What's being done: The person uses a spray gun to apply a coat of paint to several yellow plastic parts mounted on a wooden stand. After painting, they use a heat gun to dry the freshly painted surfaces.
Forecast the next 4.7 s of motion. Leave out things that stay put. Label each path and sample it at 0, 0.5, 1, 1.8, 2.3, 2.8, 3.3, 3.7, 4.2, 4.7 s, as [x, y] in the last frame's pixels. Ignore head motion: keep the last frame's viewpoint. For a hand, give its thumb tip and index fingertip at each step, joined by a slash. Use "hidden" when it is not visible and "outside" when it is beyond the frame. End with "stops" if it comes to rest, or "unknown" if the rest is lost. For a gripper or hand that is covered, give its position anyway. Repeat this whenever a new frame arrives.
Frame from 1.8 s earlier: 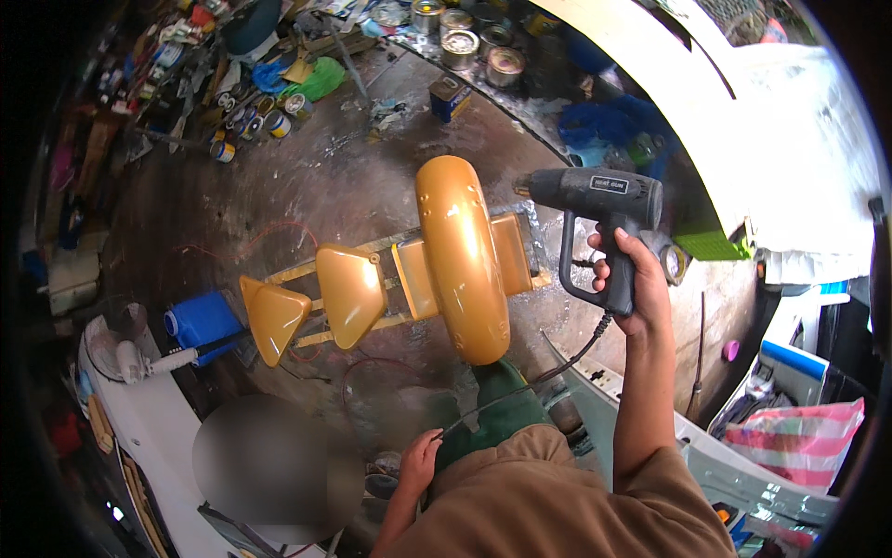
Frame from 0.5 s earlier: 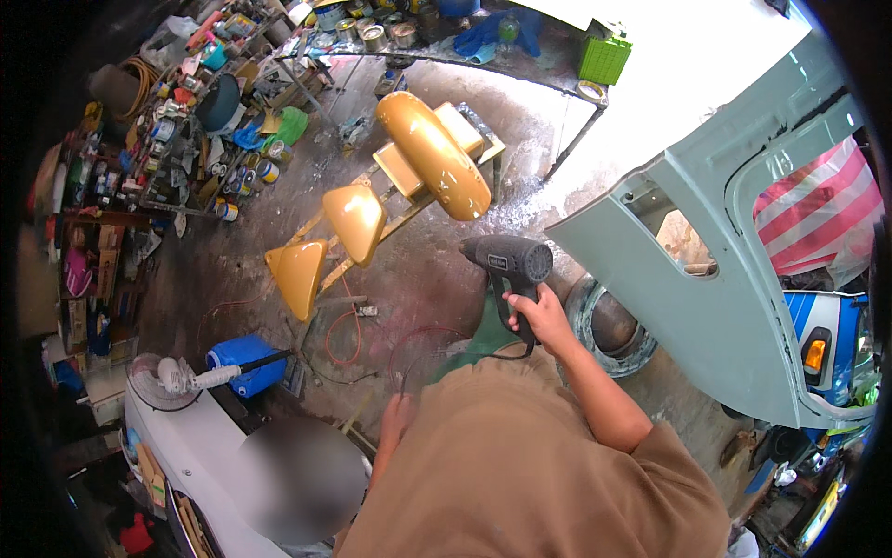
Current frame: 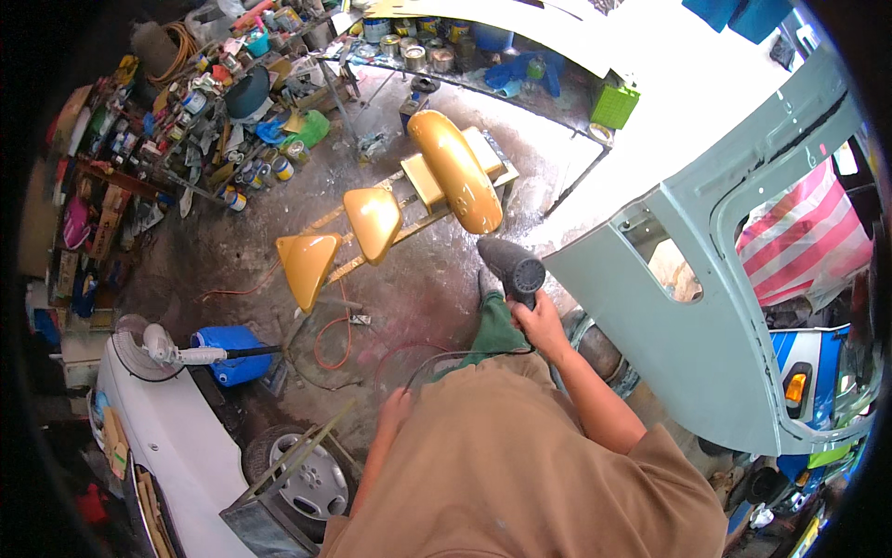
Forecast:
black corded heat gun: [517, 272] [500, 190] [425, 83] [415, 161] [498, 234] [565, 212] [524, 127] [469, 80] [404, 101] [448, 201]
left hand: [408, 394]/[408, 390] [412, 376]/[414, 372] [407, 322]/[411, 322] [410, 356]/[412, 353] [408, 391]/[409, 387] [404, 370]/[406, 367] [401, 326]/[404, 328] [409, 301]/[414, 304] [409, 330]/[411, 328] [415, 376]/[415, 371]
right hand: [514, 303]/[518, 288] [499, 215]/[506, 210] [426, 98]/[434, 101] [425, 181]/[436, 176] [506, 256]/[510, 252] [569, 209]/[561, 218] [527, 126]/[523, 132] [465, 81]/[466, 91] [410, 118]/[420, 120] [460, 225]/[468, 215]

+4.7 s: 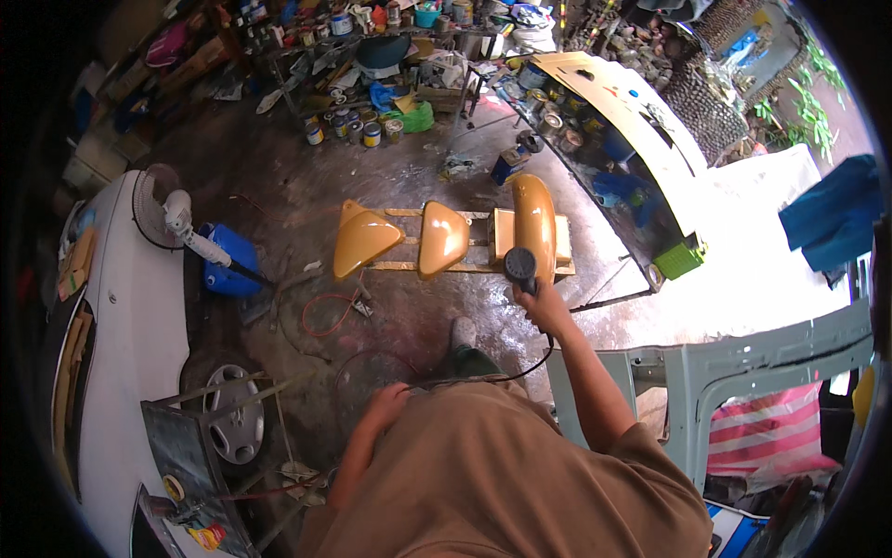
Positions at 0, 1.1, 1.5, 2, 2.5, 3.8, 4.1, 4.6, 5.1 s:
black corded heat gun: [521, 269] [612, 260] [601, 191] [555, 154] [563, 241] [607, 288] [603, 225] [546, 141] [514, 279]
left hand: [407, 393]/[407, 388] [426, 360]/[424, 358] [441, 332]/[440, 334] [434, 338]/[432, 340] [415, 377]/[414, 373] [415, 366]/[415, 365] [434, 341]/[433, 340] [450, 335]/[447, 337] [423, 386]/[422, 383]
right hand: [520, 294]/[529, 289] [614, 262]/[606, 265] [601, 194]/[593, 201] [549, 173]/[553, 179] [556, 267]/[562, 261] [614, 289]/[604, 292] [611, 226]/[603, 230] [545, 157]/[547, 164] [528, 299]/[533, 300]

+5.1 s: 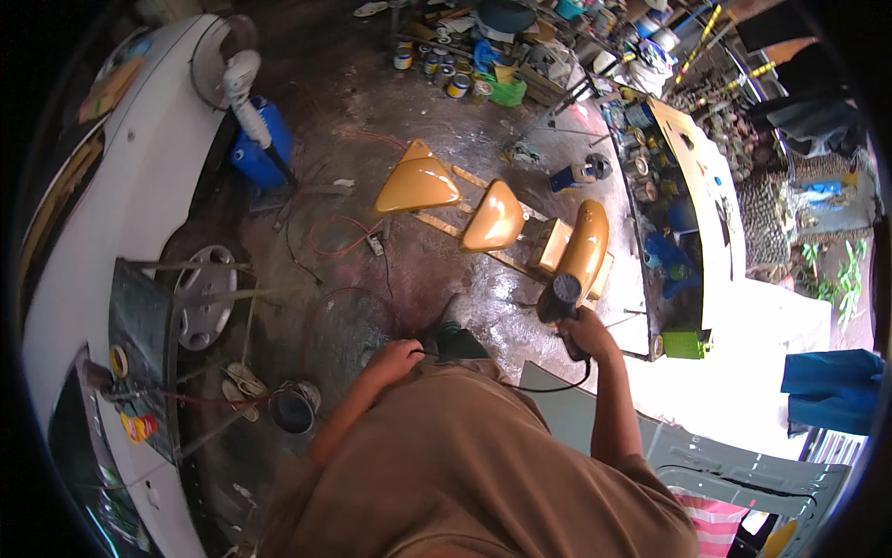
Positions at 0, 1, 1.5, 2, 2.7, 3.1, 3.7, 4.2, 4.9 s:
black corded heat gun: [562, 300] [473, 213] [120, 294] [128, 340] stops
left hand: [421, 355]/[420, 351] [352, 368]/[353, 363] [273, 337]/[269, 331] [348, 409]/[348, 407] [306, 367]/[308, 362] [295, 380]/[300, 376] [249, 278]/[247, 275] [270, 277]/[270, 278] [240, 263]/[245, 271]
right hand: [562, 323]/[564, 325] [480, 235]/[484, 231] [170, 295]/[137, 262] [152, 331]/[129, 330] [169, 313]/[142, 299] [342, 302]/[347, 296] [403, 299]/[413, 302] [347, 240]/[351, 238] [330, 163]/[339, 157]

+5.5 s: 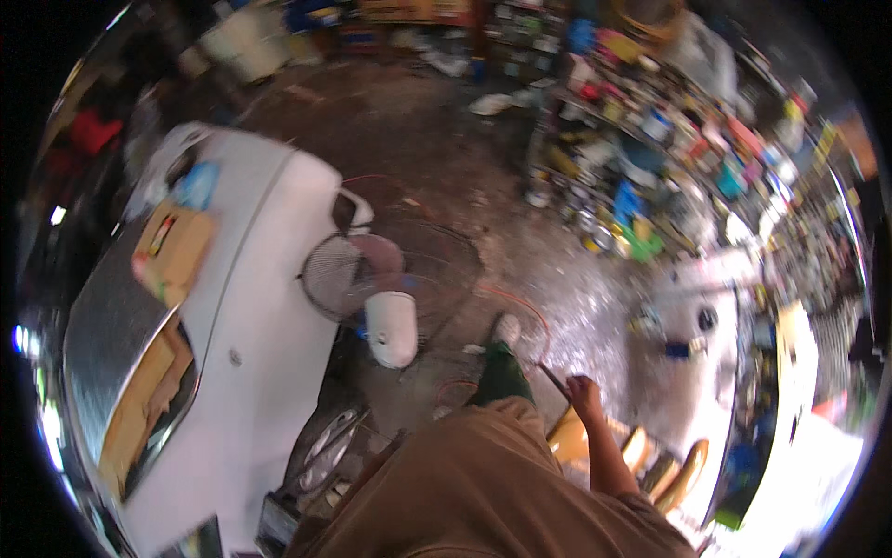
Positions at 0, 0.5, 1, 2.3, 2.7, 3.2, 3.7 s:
left hand: [409, 433]/[410, 435] [428, 462]/[429, 461] [343, 494]/[356, 489] [387, 542]/[402, 518] [418, 553]/[432, 536] outside outside
right hand: [566, 380]/[567, 382] [567, 318]/[565, 315] [493, 341]/[495, 343] [592, 458]/[590, 446] [555, 496]/[549, 483] outside outside

